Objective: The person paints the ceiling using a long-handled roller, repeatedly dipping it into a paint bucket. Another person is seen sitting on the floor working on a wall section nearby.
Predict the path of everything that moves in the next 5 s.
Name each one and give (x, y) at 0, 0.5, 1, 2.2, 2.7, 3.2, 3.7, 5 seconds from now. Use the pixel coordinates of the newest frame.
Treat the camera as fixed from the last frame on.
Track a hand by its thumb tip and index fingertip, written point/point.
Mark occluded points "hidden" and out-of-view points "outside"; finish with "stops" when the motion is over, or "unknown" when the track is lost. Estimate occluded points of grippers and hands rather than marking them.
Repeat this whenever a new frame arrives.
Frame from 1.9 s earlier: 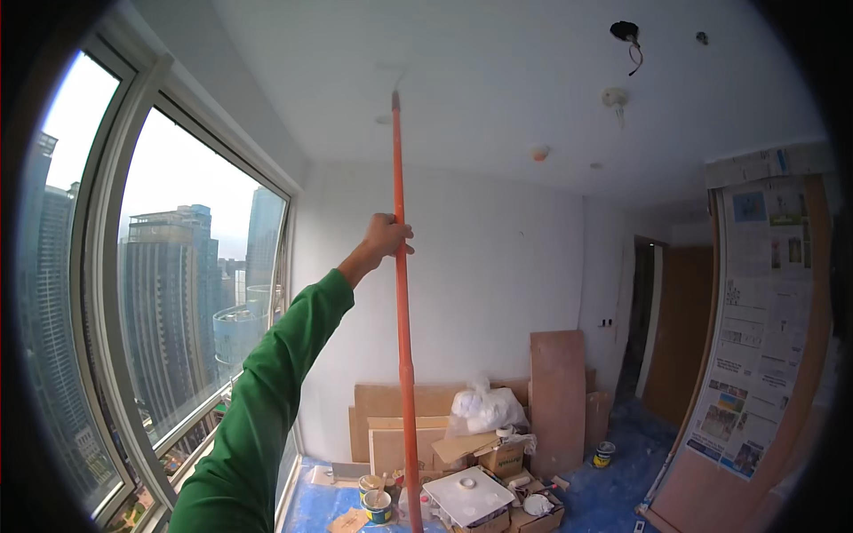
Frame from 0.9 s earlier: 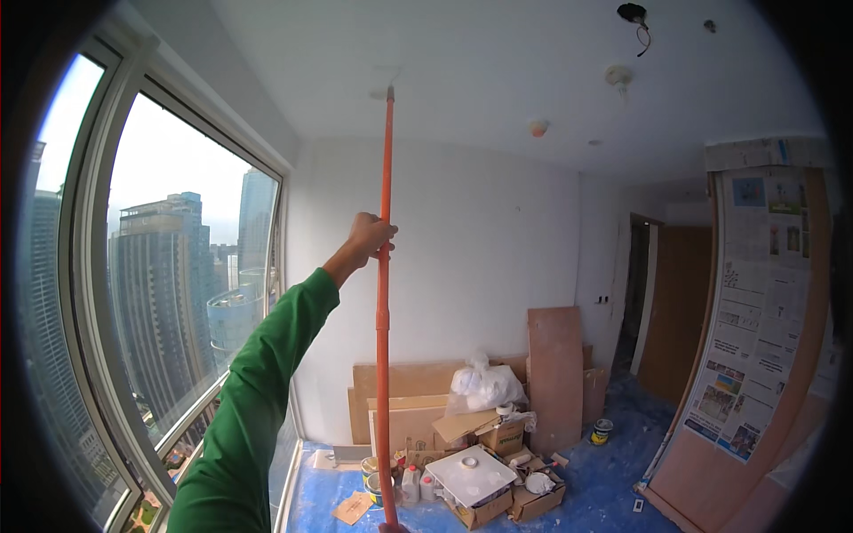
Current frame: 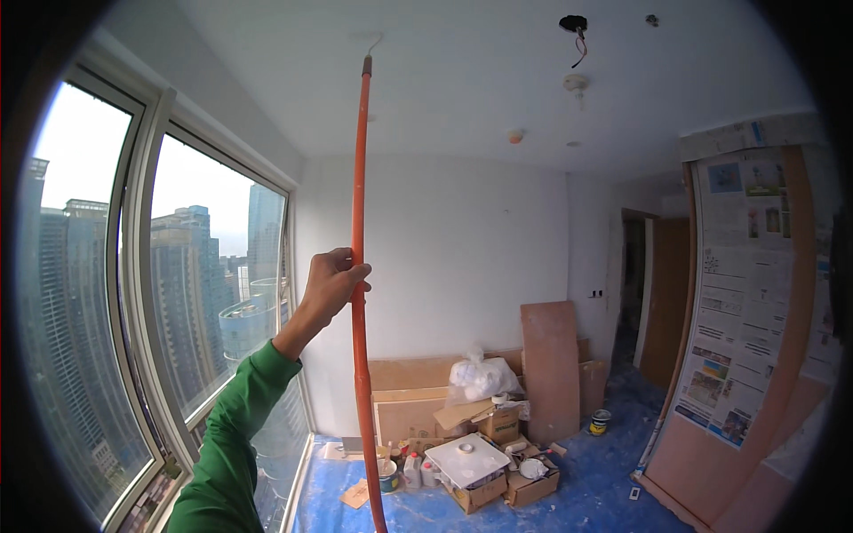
paint roller with long orange pole: (359, 314) (400, 323) (402, 303) (399, 286) (414, 297) (425, 301) (430, 306) (388, 293)
left hand: (366, 266)/(363, 264) (402, 281)/(402, 275) (404, 260)/(405, 262) (407, 255)/(402, 259) (425, 293)/(416, 303) (437, 347)/(428, 355) (440, 387)/(436, 377) (390, 274)/(388, 283)
right hand: outside outside (407, 527)/(401, 532) (399, 403)/(394, 420) (409, 472)/(410, 483) (421, 531)/outside outside (377, 439)/(384, 459)

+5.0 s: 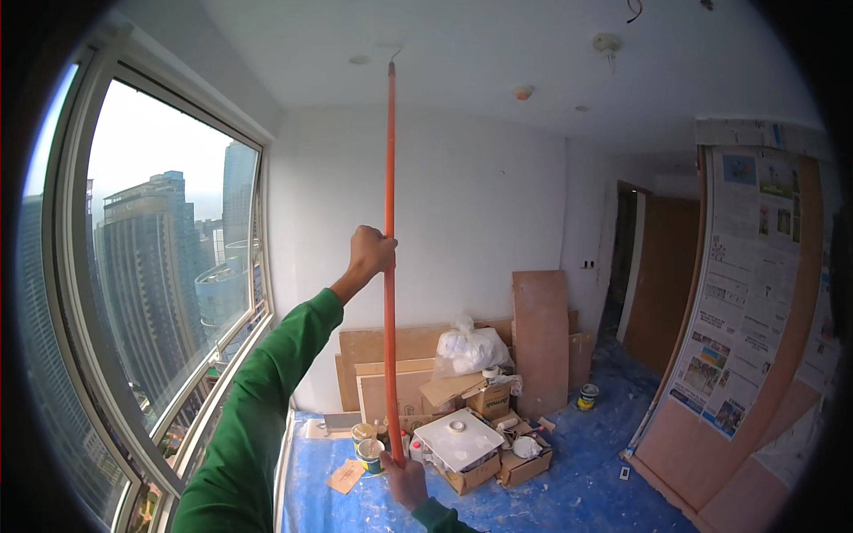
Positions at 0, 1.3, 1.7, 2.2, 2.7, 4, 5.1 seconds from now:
paint roller with long orange pole: (389, 266) (382, 278) (389, 284) (431, 290) (422, 277) (398, 243) (489, 275)
left hand: (392, 241)/(388, 252) (402, 353)/(383, 341) (413, 423)/(403, 405) (455, 408)/(449, 405) (426, 336)/(424, 342) (404, 216)/(399, 223) (511, 361)/(496, 369)
right hand: (381, 452)/(389, 473) outside outside outside outside (393, 397)/(391, 412) outside

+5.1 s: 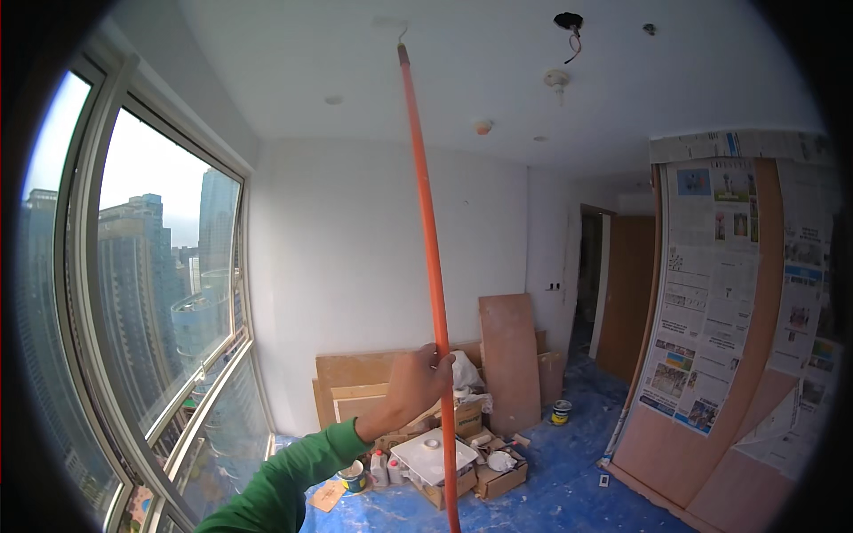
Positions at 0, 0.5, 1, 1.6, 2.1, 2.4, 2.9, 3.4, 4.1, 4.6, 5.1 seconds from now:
paint roller with long orange pole: (436, 293) (455, 286) (405, 299) (364, 290) (341, 284) (327, 283) (322, 293) (339, 303) (363, 302) (356, 301) (342, 295)
left hand: (450, 356)/(440, 364) (474, 405)/(466, 398) (416, 393)/(412, 387) (366, 324)/(364, 328) (343, 275)/(337, 284) (330, 256)/(326, 267) (323, 290)/(316, 293) (342, 349)/(331, 345) (366, 403)/(358, 394) (358, 355)/(352, 355) (351, 380)/(340, 375)
right hand: outside outside outside (380, 509)/(385, 521) (343, 461)/(348, 472) (323, 445)/(329, 461) (324, 499)/(331, 510) outside outside outside outside

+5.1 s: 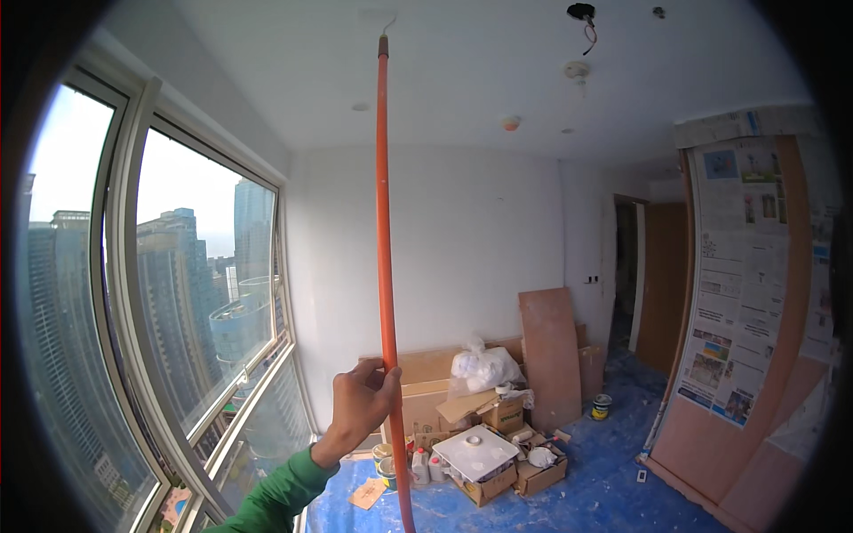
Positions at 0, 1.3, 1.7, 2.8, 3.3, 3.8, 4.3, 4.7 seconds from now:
paint roller with long orange pole: (386, 293) (433, 287) (462, 288) (452, 288) (432, 280) (452, 321) (492, 401) (477, 430)
left hand: (399, 372)/(387, 368) (441, 346)/(435, 355) (474, 370)/(466, 378) (456, 300)/(451, 315) (431, 260)/(428, 273) (449, 289)/(449, 289) (510, 414)/(508, 413) (512, 470)/(509, 473)
right hand: outside outside outside (464, 496)/(468, 512) (441, 429)/(444, 449) (479, 523)/(486, 532) outside outside

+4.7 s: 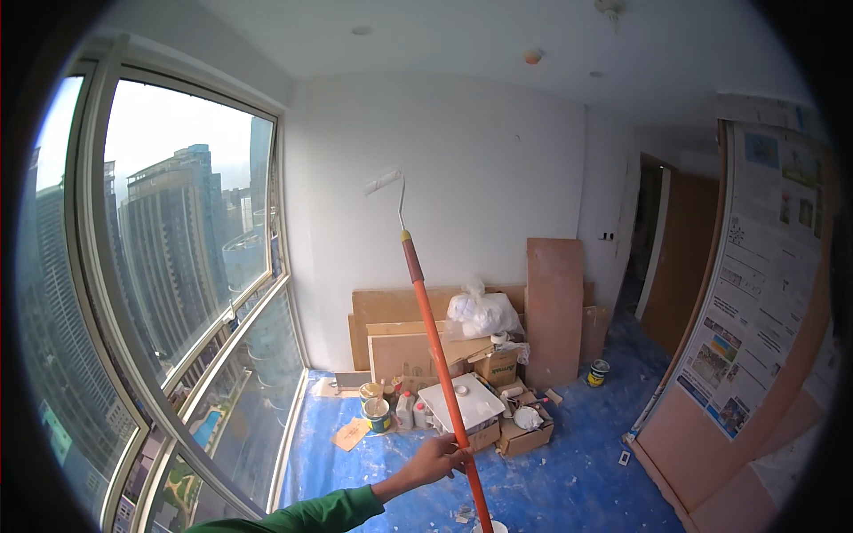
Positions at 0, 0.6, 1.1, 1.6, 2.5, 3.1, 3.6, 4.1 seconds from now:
paint roller with long orange pole: (448, 393) (452, 452) (489, 510) (477, 465) (343, 222) (350, 236) (328, 228) (313, 232)
left hand: (471, 453)/(470, 453) outside outside (430, 521)/(430, 527) (337, 185)/(341, 207) (357, 433)/(360, 441) (336, 425)/(337, 438) (323, 420)/(326, 435)
right hand: outside outside outside outside (366, 428)/(368, 433) (342, 301)/(332, 321) (318, 284)/(301, 303) (302, 278)/(292, 283)

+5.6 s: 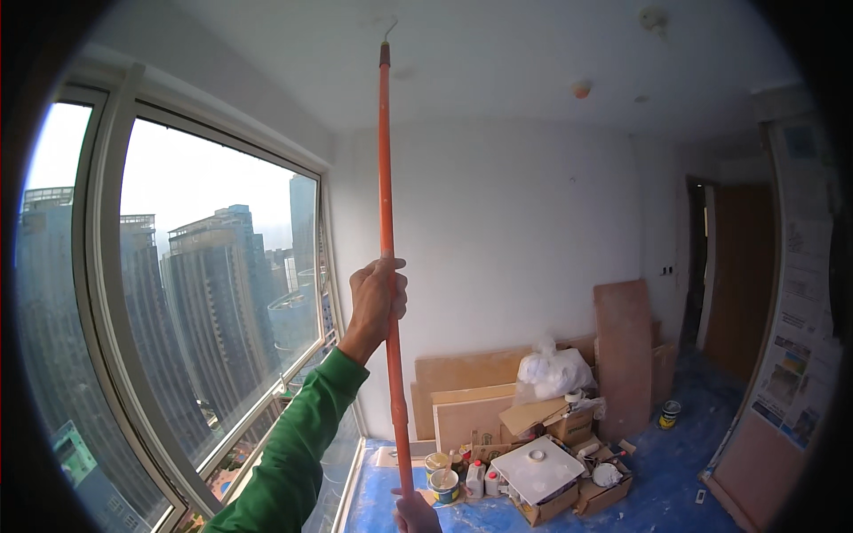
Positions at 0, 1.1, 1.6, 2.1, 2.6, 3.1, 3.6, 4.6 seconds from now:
paint roller with long orange pole: (389, 296) (387, 278) (401, 278) (393, 300) (378, 302) (388, 305) (390, 294) (374, 292)
left hand: (387, 249)/(404, 264) (392, 193)/(397, 210) (413, 191)/(408, 201) (401, 225)/(402, 233) (383, 243)/(391, 258) (391, 240)/(398, 256) (392, 228)/(397, 245) (384, 222)/(383, 235)
right hand: (401, 498)/(393, 496) (390, 480)/(380, 490) (395, 486)/(398, 495) (401, 527)/outside outside outside (391, 512)/(398, 524) (364, 477)/(372, 490)

